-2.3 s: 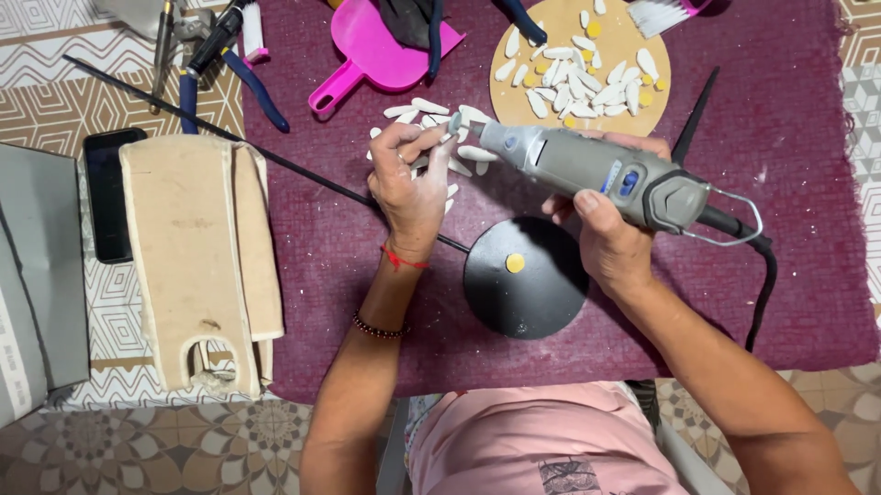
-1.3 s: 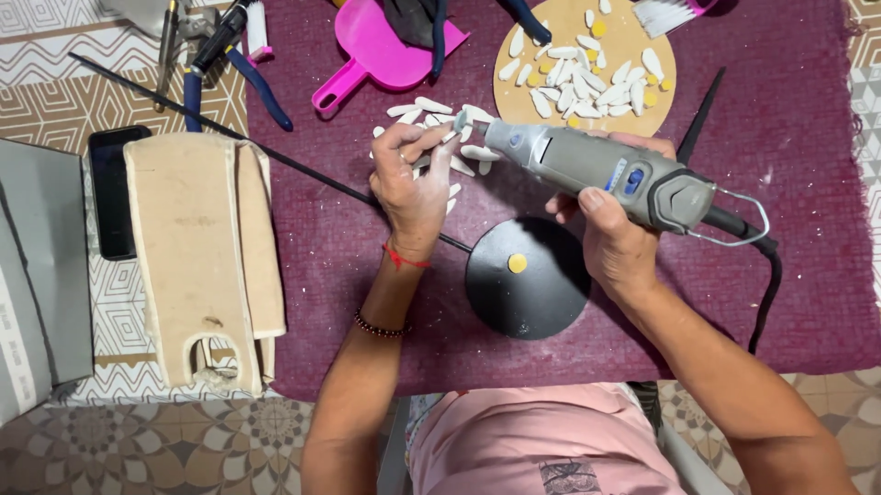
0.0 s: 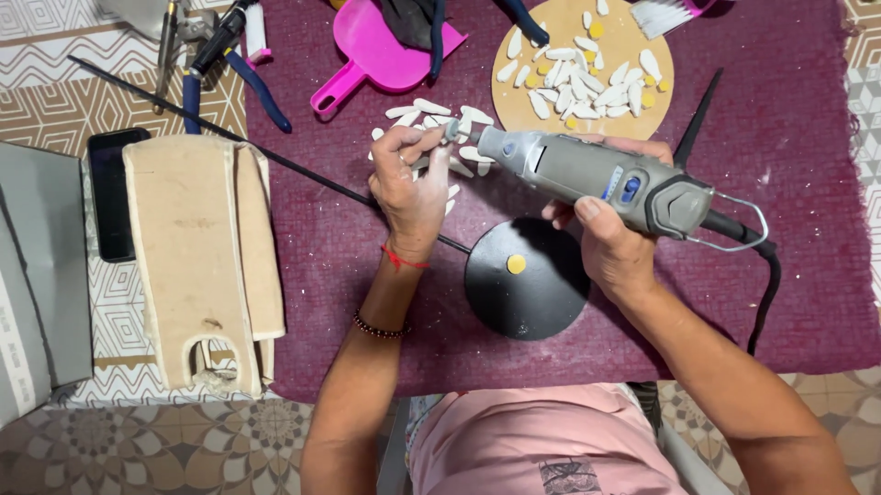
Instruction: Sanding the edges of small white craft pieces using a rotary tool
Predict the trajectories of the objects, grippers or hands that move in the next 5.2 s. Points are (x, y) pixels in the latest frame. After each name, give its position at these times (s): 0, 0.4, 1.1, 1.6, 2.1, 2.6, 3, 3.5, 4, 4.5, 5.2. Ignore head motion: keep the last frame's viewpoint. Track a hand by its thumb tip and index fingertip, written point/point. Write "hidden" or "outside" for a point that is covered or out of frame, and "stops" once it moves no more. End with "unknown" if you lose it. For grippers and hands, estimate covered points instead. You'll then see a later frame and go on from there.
gray rotary tool: (596, 175) (599, 169) (621, 158) (591, 191) (597, 179) (593, 181) (592, 182) (585, 190) (585, 187) (626, 151) (612, 157)
white petal-shaped craft piece: (445, 140) (450, 138) (451, 118) (458, 130) (457, 128) (457, 129) (456, 128) (455, 134) (454, 131) stops
left hand: (448, 138)/(420, 137) (452, 138)/(423, 136) (452, 126)/(439, 124) (460, 129)/(449, 137) (459, 130)/(448, 136) (460, 131)/(449, 140) (459, 132)/(448, 141) (459, 133)/(448, 142) (458, 131)/(449, 142) (452, 132)/(441, 125) (452, 134)/(442, 124)
right hand: (580, 199)/(626, 146) (587, 187)/(629, 142) (605, 179)/(651, 129) (550, 223)/(616, 158) (553, 203)/(620, 146) (552, 208)/(614, 151) (551, 209)/(614, 149) (539, 216)/(600, 158) (542, 211)/(602, 153) (612, 164)/(661, 128) (590, 177)/(638, 124)

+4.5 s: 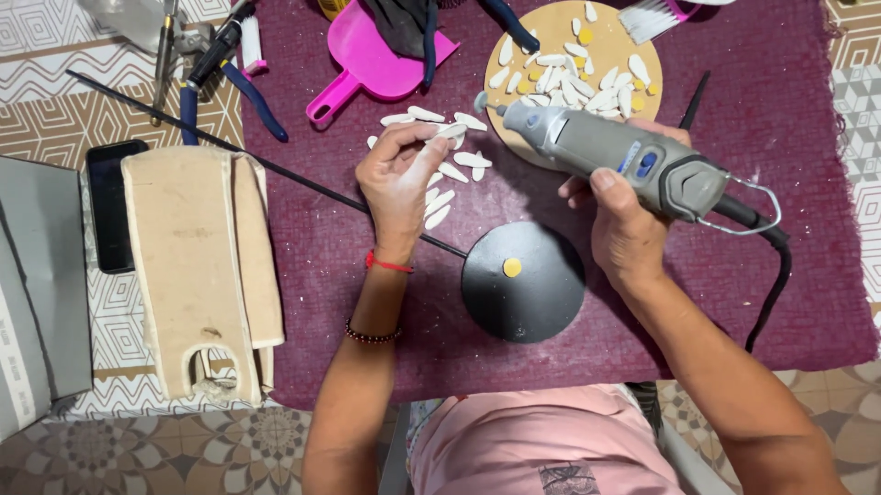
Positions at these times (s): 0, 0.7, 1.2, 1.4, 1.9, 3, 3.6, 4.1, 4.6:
gray rotary tool: (615, 153) (601, 159) (600, 158) (600, 158) (596, 159) (593, 162) (590, 164) (587, 168) (637, 142)
left hand: (445, 138)/(435, 131) (445, 139)/(436, 130) (444, 138)/(434, 128) (445, 140)/(437, 130) (452, 141)/(443, 129) (452, 142)/(444, 131) (453, 143)/(443, 130) (455, 142)/(408, 119) (453, 145)/(447, 131)
right hand: (602, 166)/(649, 129) (580, 179)/(626, 126) (578, 177)/(623, 127) (578, 176)/(623, 124) (574, 179)/(620, 128) (568, 181)/(613, 129) (566, 183)/(611, 129) (557, 191)/(605, 137) (631, 160)/(625, 146)

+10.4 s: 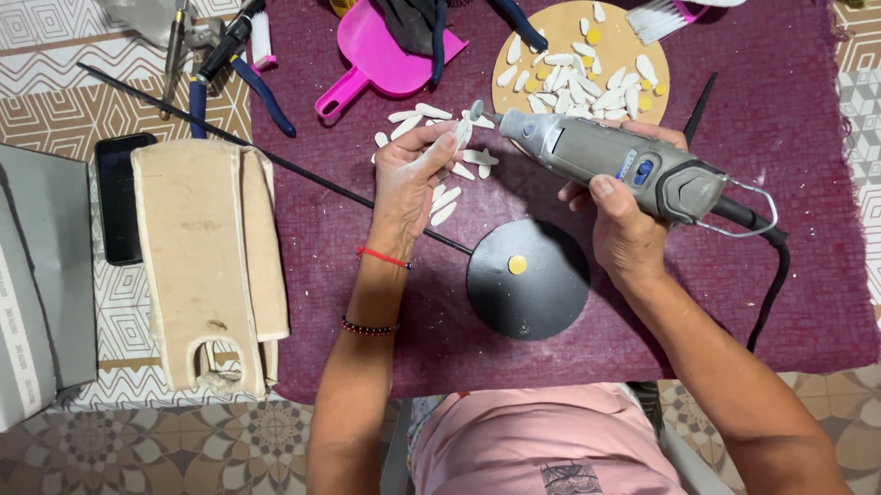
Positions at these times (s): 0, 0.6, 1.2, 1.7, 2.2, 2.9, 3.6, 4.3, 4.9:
gray rotary tool: (611, 159) (615, 159) (599, 170) (592, 173) (585, 178) stops
left hand: (455, 136)/(454, 122) (447, 134)/(442, 109) (448, 139)/(450, 130) (450, 144)/(447, 134) (453, 145)/(450, 137) (451, 143)/(448, 135) (448, 142)/(445, 136) (445, 138)/(442, 133) (440, 138)/(437, 132)
right hand: (601, 174)/(641, 122) (604, 178)/(646, 125) (577, 192)/(626, 134) (569, 201)/(619, 139) (561, 206)/(609, 143) (556, 205)/(603, 145) stops

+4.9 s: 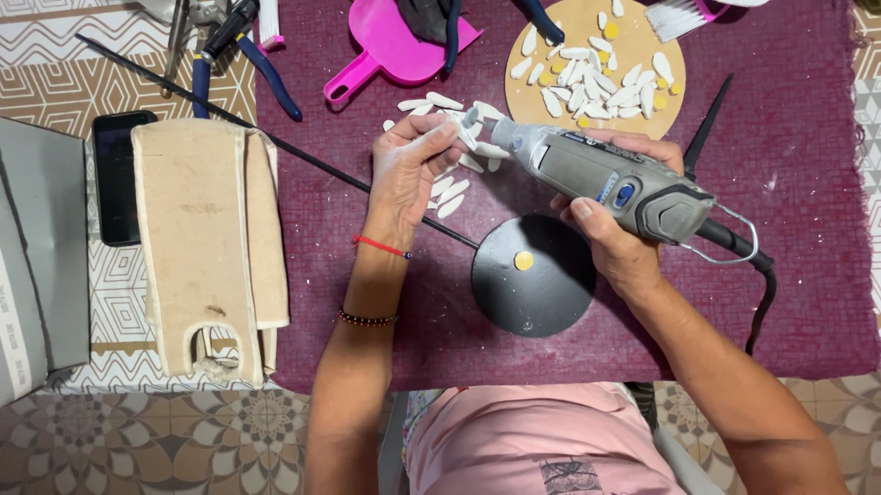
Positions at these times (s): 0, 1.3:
white petal-shaped craft piece: (463, 133) (443, 118)
left hand: (451, 128)/(448, 122) (432, 117)/(429, 106)

